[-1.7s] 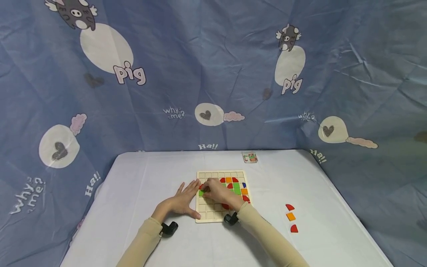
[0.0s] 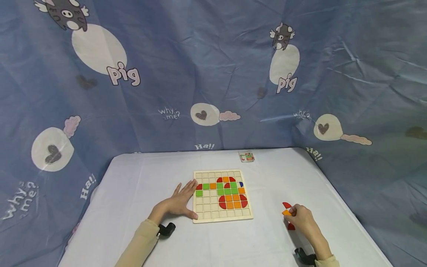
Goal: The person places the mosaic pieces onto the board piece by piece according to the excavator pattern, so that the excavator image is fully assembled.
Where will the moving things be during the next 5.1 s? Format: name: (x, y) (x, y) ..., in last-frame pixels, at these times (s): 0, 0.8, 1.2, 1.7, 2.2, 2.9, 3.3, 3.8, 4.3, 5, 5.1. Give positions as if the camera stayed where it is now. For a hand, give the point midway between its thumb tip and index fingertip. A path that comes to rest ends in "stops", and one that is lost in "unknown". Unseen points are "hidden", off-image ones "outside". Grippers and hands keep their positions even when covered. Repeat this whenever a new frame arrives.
orange square tile: (287, 214) (236, 201) (204, 201) (199, 201) stops
red quarter-circle tile: (287, 205) (287, 205) (287, 205) (287, 205) (287, 205) (287, 205) (287, 204) (282, 201) (282, 199) (234, 199) (223, 200)
right hand: (284, 216) (232, 203) (201, 202) (195, 201) (195, 201) (250, 200) (283, 207) (278, 201) (276, 201) (229, 200) (218, 203)

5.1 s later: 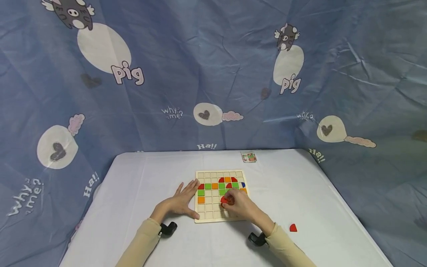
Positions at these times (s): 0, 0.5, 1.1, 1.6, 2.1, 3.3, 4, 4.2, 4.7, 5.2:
red quarter-circle tile: (225, 200) (202, 208) stops
red quarter-circle tile: (293, 228) (293, 228) (293, 228) (293, 228) (293, 228) hidden (288, 219) (281, 211) (278, 206) (275, 201)
right hand: (219, 202) (197, 208) (197, 207) (196, 207) (195, 207) (261, 219) (283, 221) (277, 213) (271, 200) (273, 200)

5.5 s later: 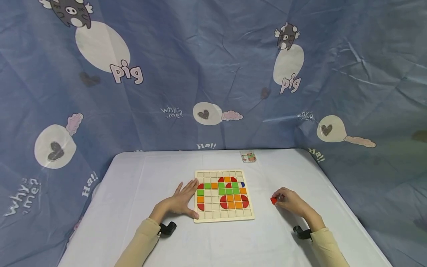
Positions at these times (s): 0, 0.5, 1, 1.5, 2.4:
red quarter-circle tile: (274, 200) (271, 200) (257, 194) (214, 206) (207, 206)
right hand: (269, 201) (265, 200) (251, 196) (210, 207) (203, 207)

